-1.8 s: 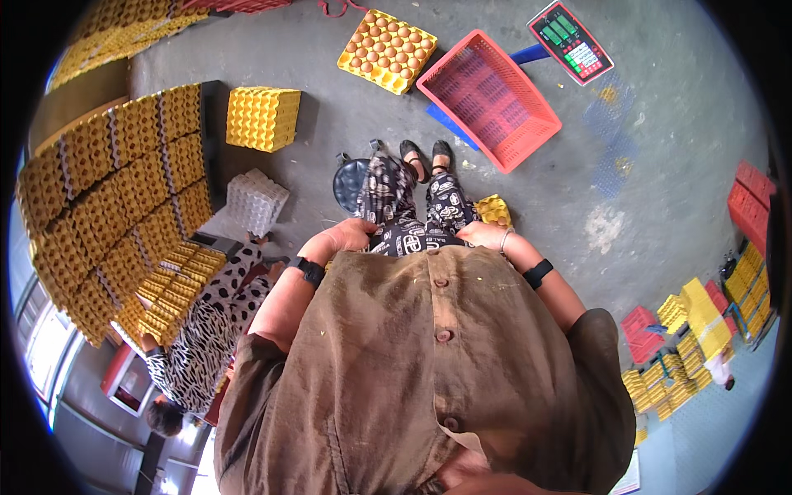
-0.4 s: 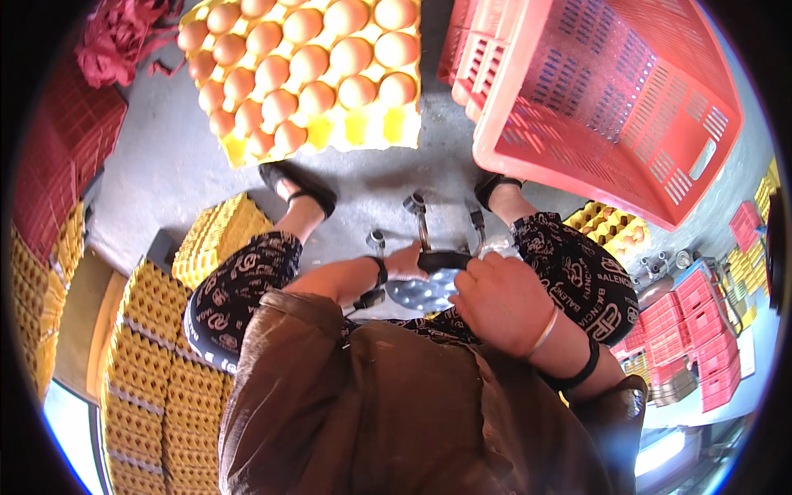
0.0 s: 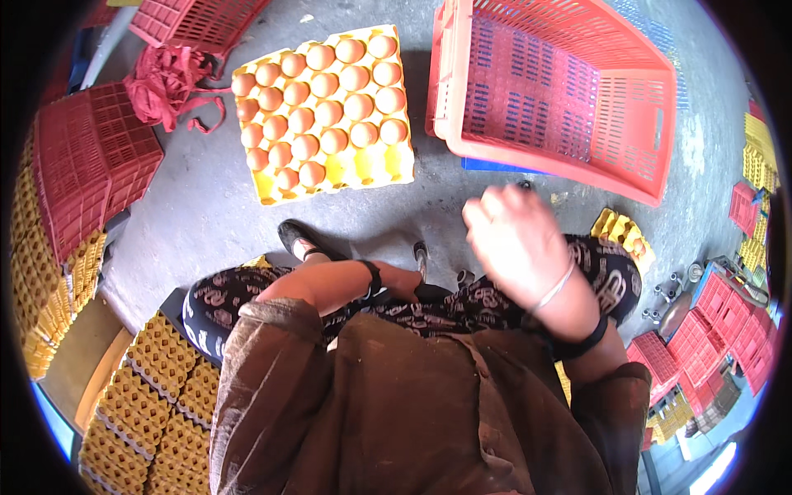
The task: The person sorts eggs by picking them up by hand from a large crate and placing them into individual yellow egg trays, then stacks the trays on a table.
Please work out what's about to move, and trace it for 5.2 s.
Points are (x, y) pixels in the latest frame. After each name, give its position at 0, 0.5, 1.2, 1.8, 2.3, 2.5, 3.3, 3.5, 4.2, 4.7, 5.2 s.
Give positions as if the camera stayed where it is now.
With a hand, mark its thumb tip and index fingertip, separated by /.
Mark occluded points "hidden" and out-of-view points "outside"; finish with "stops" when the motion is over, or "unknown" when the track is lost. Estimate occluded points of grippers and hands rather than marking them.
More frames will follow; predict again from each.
round black wheeled stool: (428, 293) (403, 282) stops
handful of brown eggs: hidden hidden (292, 151) (317, 144) (313, 127) (311, 118) (539, 81) (505, 114) (499, 104) stops
handful of brown eggs: hidden hidden (405, 112) (384, 111) (353, 122) (347, 111) (601, 109) (563, 118) (554, 121) stops
handful of brown eggs: hidden hidden hidden hidden hidden hidden hidden hidden (385, 94) (404, 67) (380, 84)
left hand: (415, 304)/(410, 294) (439, 265)/(444, 243) (303, 167)/(304, 146) (335, 171)/(335, 141) (317, 133)/(322, 115) (322, 133)/(328, 112) (546, 103)/(550, 87) (501, 128)/(504, 117) (298, 95)/(302, 68) (282, 143)/(284, 129) (297, 138)/(293, 117)
right hand: (483, 231)/(486, 222) (536, 131)/(531, 125) (414, 119)/(410, 96) (392, 122)/(381, 97) (358, 126)/(349, 115) (347, 121)/(348, 112) (576, 104)/(589, 108) (551, 127)/(561, 129) (509, 27)/(518, 20) (403, 75)/(405, 67) (381, 98)/(374, 68)

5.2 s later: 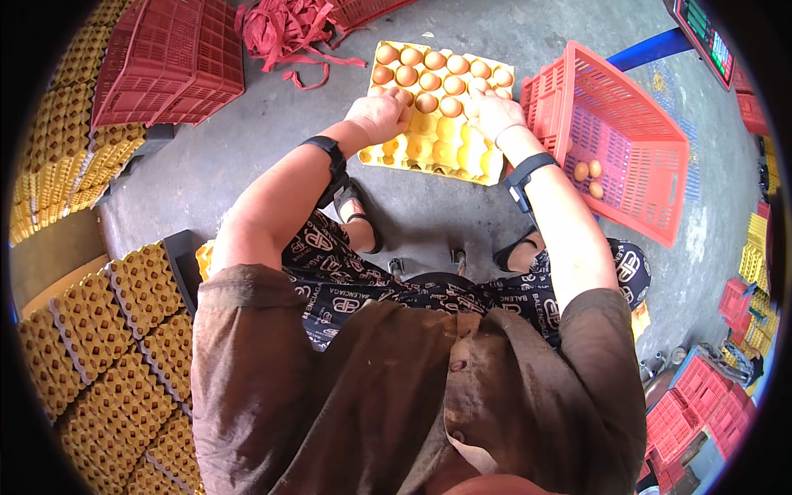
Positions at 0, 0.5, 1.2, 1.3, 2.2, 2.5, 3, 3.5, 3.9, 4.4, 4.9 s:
handful of brown eggs: (394, 108) (404, 86) (598, 141) (579, 148) hidden hidden hidden hidden hidden hidden hidden
handful of brown eggs: (480, 104) (460, 97) (617, 150) (600, 147) hidden hidden hidden hidden hidden hidden hidden
handful of brown eggs: hidden hidden hidden hidden (387, 79) (408, 90) (414, 76) (425, 69) (562, 70) (541, 135) hidden
handful of brown eggs: hidden hidden hidden hidden (502, 90) (497, 87) (467, 83) (461, 77) (636, 123) (589, 180) hidden
left hand: (403, 117)/(405, 101) (407, 97)/(405, 93) (586, 150)/(585, 144) (573, 157)/(567, 152) (378, 106)/(390, 92) (410, 110)/(420, 93) (420, 83)/(423, 69) (432, 86)/(432, 81) (567, 88)/(560, 83) (548, 127)/(547, 124) (398, 76)/(405, 64)
right hand: (475, 116)/(476, 92) (450, 102)/(450, 98) (604, 155)/(601, 150) (590, 147)/(587, 142) (494, 88)/(499, 84) (494, 92)/(497, 81) (471, 91)/(470, 69) (454, 83)/(453, 81) (627, 129)/(620, 127) (587, 184)/(588, 184) (559, 62)/(561, 56)

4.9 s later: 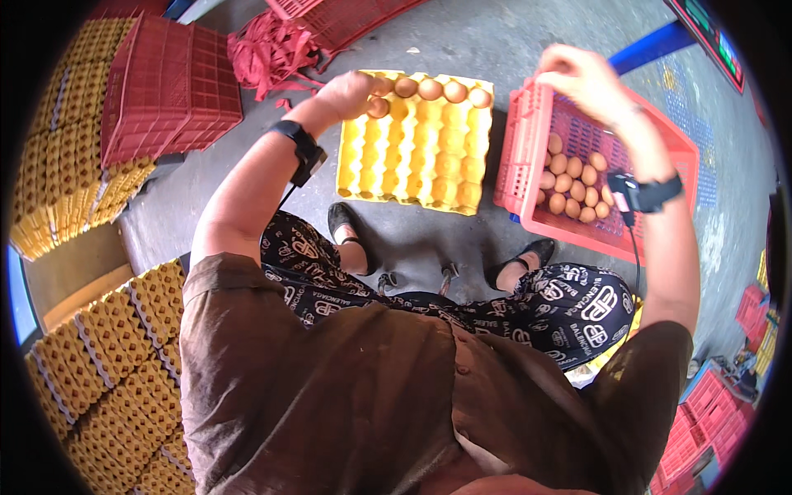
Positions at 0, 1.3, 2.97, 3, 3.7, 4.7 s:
handful of brown eggs: (375, 95) (401, 80) (376, 83) (375, 84) (475, 53) (557, 169)
brown egg: (406, 87) (406, 87) (406, 87) (405, 85) (530, 91) (555, 179)
left hand: (378, 104)/(385, 91) (402, 80)/(402, 77) (374, 89)/(376, 75) (376, 89)/(378, 75) (470, 69)/(469, 18) (341, 109)/(342, 110)
right hand: (540, 79)/(544, 71) (452, 85)/(451, 75) (438, 91)/(438, 71) (426, 94)/(425, 73) (468, 31)/(469, 61) (548, 189)/(545, 178)

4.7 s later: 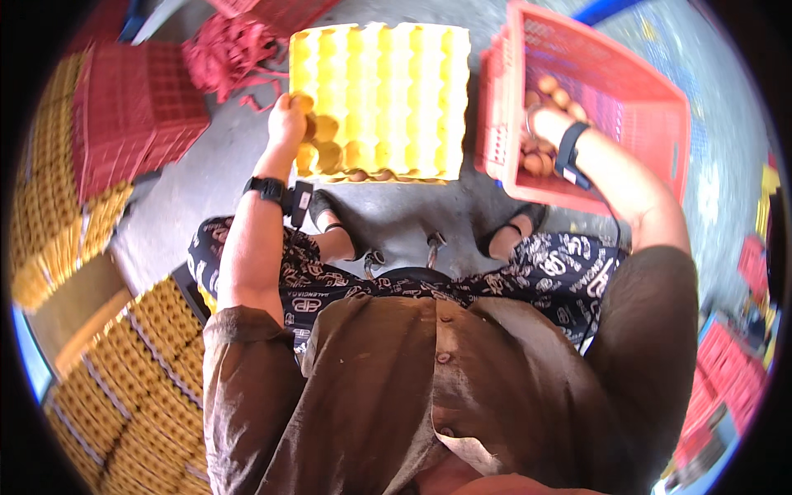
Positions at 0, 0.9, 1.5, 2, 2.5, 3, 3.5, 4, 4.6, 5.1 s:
yellow egg tray: (379, 99) (228, 355) (221, 329) stops
handful of brown eggs: hidden hidden hidden (351, 156) (343, 154) (359, 153) (384, 142) (362, 153) (538, 52) (531, 127)
handful of brown eggs: hidden hidden hidden (429, 154) (436, 151) (416, 152) (411, 138) (415, 113) (644, 127) (604, 172)
left hand: (297, 98)/(299, 99) (210, 343)/(211, 338) (215, 310)/(207, 313) (130, 275)/(121, 269) (344, 166)/(346, 151) (368, 161)/(367, 148) (388, 163)/(392, 154) (373, 163)/(368, 142) (544, 70)/(540, 52) (508, 136)/(517, 129)
right hand: (528, 146)/(523, 135) (467, 147)/(458, 134) (451, 210)/(446, 200) (432, 163)/(436, 139) (437, 159)/(439, 142) (416, 166)/(416, 147) (413, 146)/(417, 131) (406, 130)/(408, 121) (636, 124)/(636, 116) (605, 169)/(603, 170)

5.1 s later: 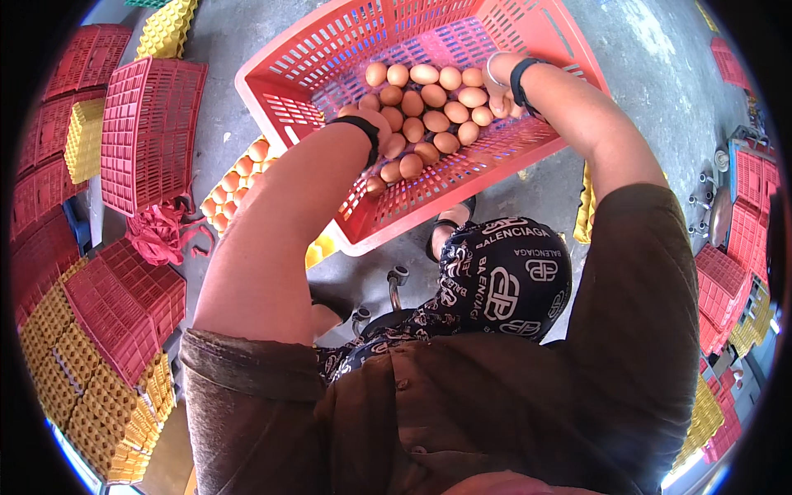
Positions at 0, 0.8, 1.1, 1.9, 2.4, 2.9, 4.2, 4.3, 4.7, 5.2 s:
handful of brown eggs: hidden (286, 246) (315, 197) (301, 189) (289, 190) (332, 97) hidden hidden hidden hidden
pale brown egg: hidden hidden hidden hidden hidden (297, 112) (482, 283) (678, 241) (628, 264) hidden
handful of brown eggs: hidden (264, 255) (269, 247) (279, 246) (260, 248) (231, 229) (232, 220) (267, 223) (271, 240) (238, 245)
left hand: (367, 164)/(375, 146) (273, 272)/(267, 255) (274, 250)/(267, 236) (286, 252)/(269, 235) (269, 255)/(253, 241) (245, 235)/(223, 222) (250, 220)/(234, 200) (280, 233)/(267, 214) (277, 251)/(266, 228) (242, 237)/(235, 229)
right hand: (500, 101)/(500, 103) (298, 247)/(301, 232) (323, 212)/(317, 203) (302, 195)/(288, 183) (291, 203)/(288, 194) (309, 143)/(309, 132) (533, 338)/(476, 243) (668, 256)/(663, 205) (625, 260)/(629, 261) (612, 215)/(624, 210)

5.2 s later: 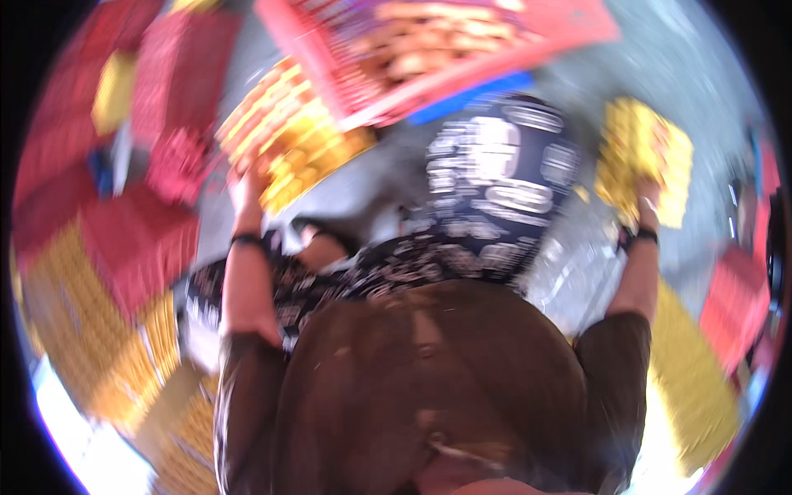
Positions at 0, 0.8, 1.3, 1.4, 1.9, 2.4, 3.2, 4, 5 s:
handful of brown eggs: (252, 167) (266, 161) (268, 162) (265, 163) (246, 168) (238, 164) (381, 30) hidden hidden
handful of brown eggs: hidden (287, 139) (278, 146) (280, 148) (274, 120) (287, 113) outside hidden hidden
left hand: (258, 158)/(253, 153) (267, 164)/(267, 152) (272, 166)/(268, 154) (274, 167)/(268, 155) (239, 160)/(241, 158) (231, 157)/(237, 152) (369, 47)/(370, 36) (235, 122)/(235, 112) (252, 138)/(242, 127)
right hand: (637, 180)/(649, 177) (281, 139)/(288, 133) (287, 153)/(272, 138) (289, 160)/(276, 145) (270, 129)/(271, 118) (277, 123)/(276, 115) outside outside (301, 116)/(295, 105)

